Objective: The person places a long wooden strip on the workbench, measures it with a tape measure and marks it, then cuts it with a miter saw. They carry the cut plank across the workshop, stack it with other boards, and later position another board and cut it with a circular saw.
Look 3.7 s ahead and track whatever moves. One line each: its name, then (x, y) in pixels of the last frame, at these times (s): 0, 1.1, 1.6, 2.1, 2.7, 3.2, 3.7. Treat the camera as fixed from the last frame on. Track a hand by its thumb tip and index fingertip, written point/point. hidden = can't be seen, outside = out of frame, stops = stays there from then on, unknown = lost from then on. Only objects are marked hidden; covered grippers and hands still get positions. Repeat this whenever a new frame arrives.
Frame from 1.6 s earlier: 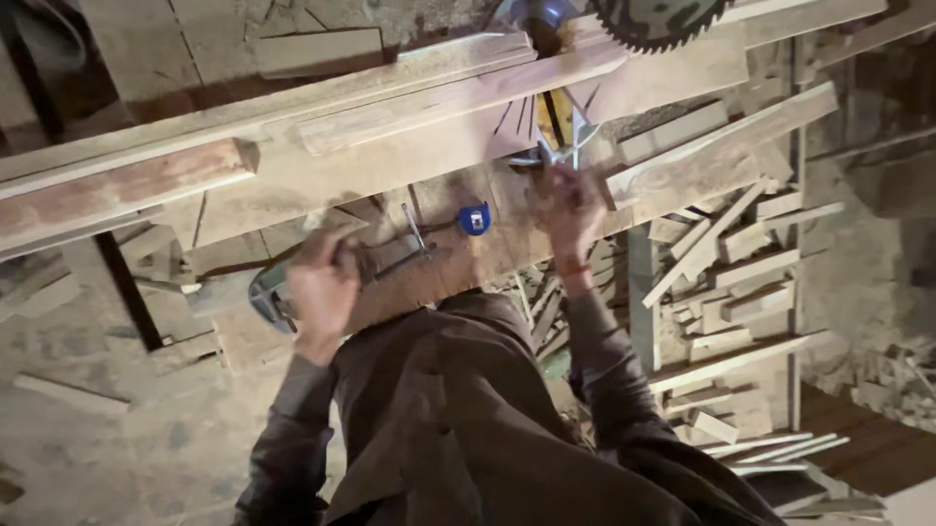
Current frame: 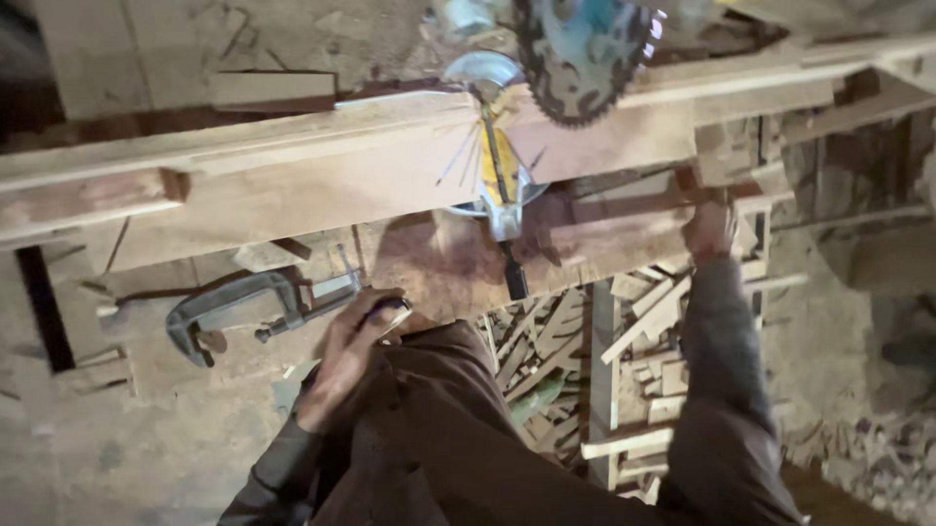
blue tape measure: (389, 310) hidden hidden (124, 196) outside outside outside
Stanley miter saw head: (585, 51) outside (586, 78) (545, 106) (579, 95) (567, 90) (564, 94)
pale wooden strip: (665, 209) (633, 214) stops
right hand: (689, 209)/(683, 182) outside (748, 132)/(801, 104) (676, 193)/(666, 157) (704, 172)/(740, 158) (704, 183)/(706, 171) (698, 172)/(694, 179)

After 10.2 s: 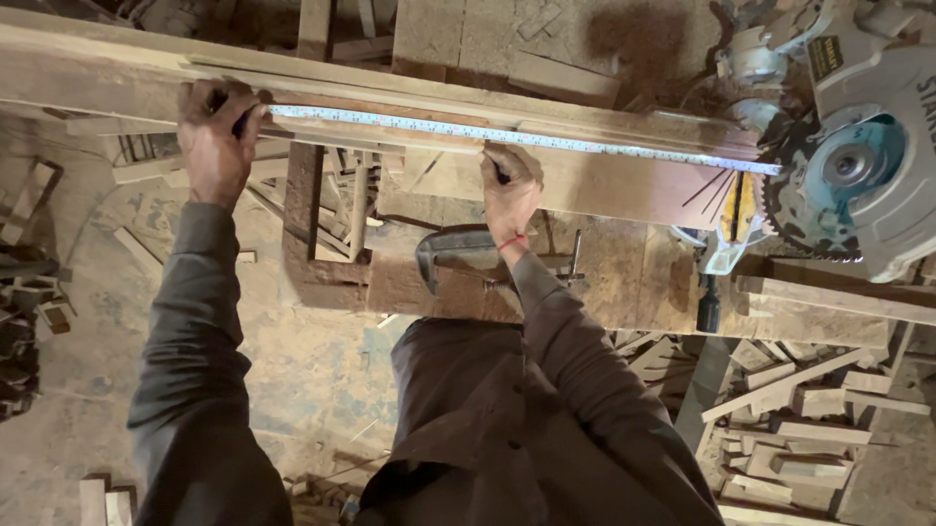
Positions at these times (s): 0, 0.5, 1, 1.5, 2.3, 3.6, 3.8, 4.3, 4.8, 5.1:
right hand: (485, 160)/(490, 149) (484, 163)/(489, 154) (481, 161)/(487, 154) (504, 140)/(495, 148) (507, 141)/(503, 150) (479, 157)/(479, 149) stops

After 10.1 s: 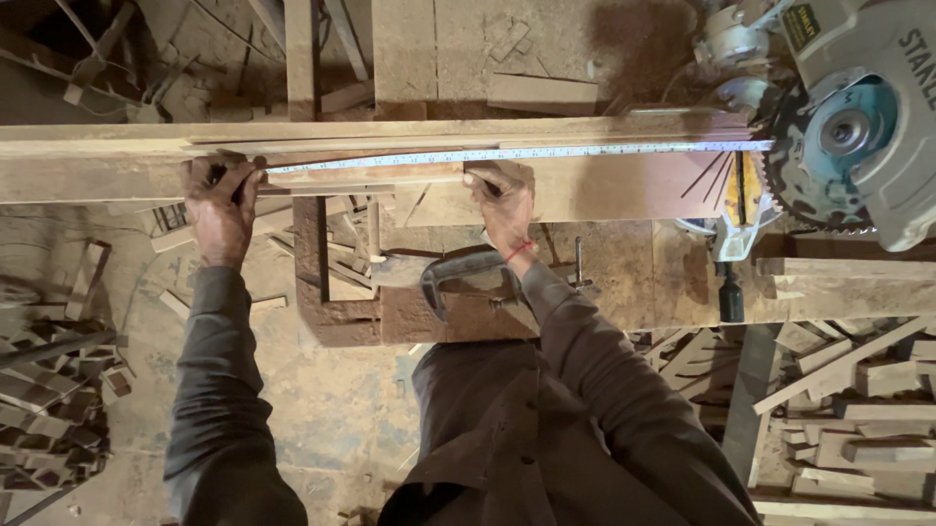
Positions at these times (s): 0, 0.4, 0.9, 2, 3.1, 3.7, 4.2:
blue tape measure: (238, 174) (238, 173) (239, 173) (230, 180) (669, 274) stops
metal C-clamp: (469, 264) (469, 264) (469, 264) (469, 264) (469, 264) (481, 259) (488, 282)
reddish wooden block: (339, 175) (339, 176) (339, 177) (362, 174) stops
left hand: (260, 173)/(252, 168) (261, 172)/(252, 166) (262, 171)/(252, 168) (237, 204)/(235, 192) (584, 291)/(572, 262) (443, 280)/(430, 256) (459, 312)/(444, 290)
right hand: (467, 178)/(468, 172) (469, 181)/(469, 171) (468, 182)/(471, 172) (584, 150)/(558, 136) (682, 265)/(690, 254) (512, 276)/(525, 244) (524, 296)/(532, 260)

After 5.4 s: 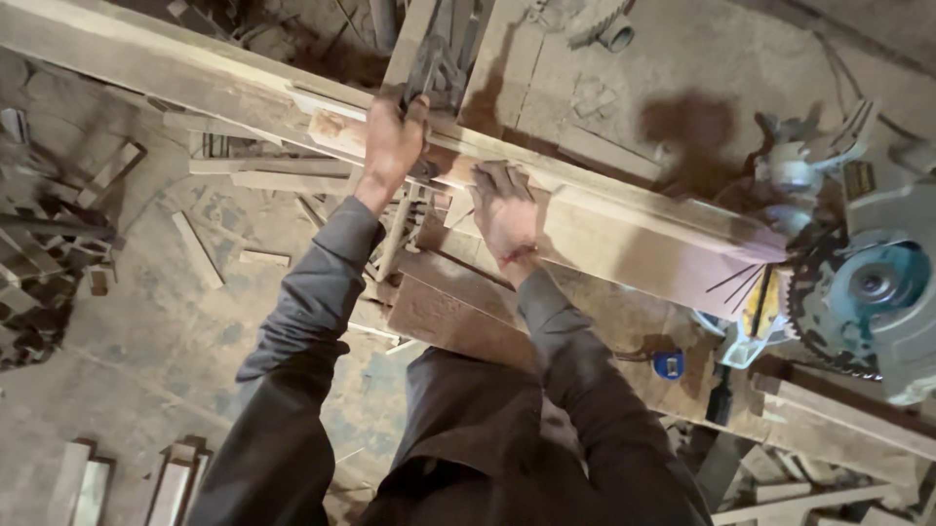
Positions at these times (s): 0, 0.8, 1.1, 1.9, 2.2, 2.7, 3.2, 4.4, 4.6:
metal C-clamp: (424, 91) (455, 102) (451, 100) (453, 112) (454, 98) (455, 102) (456, 108) (419, 91) (450, 95)
reddish wooden block: (417, 155) (390, 144) (386, 111) stops
left hand: (424, 97)/(427, 108) (442, 133)/(441, 122) (438, 133)/(437, 113) (436, 127)/(439, 104) (434, 125)/(437, 98) (437, 121)/(437, 96) (443, 120)/(441, 109) (402, 126)/(396, 109) (446, 179)/(433, 168)
right hand: (473, 191)/(474, 172) (472, 186)/(471, 170) (507, 126)/(506, 116) (459, 52)/(448, 45) (466, 26)/(451, 46) (482, 0)/(473, 53) (481, 36)/(458, 48) (489, 81)/(495, 83) (668, 341)/(662, 319)

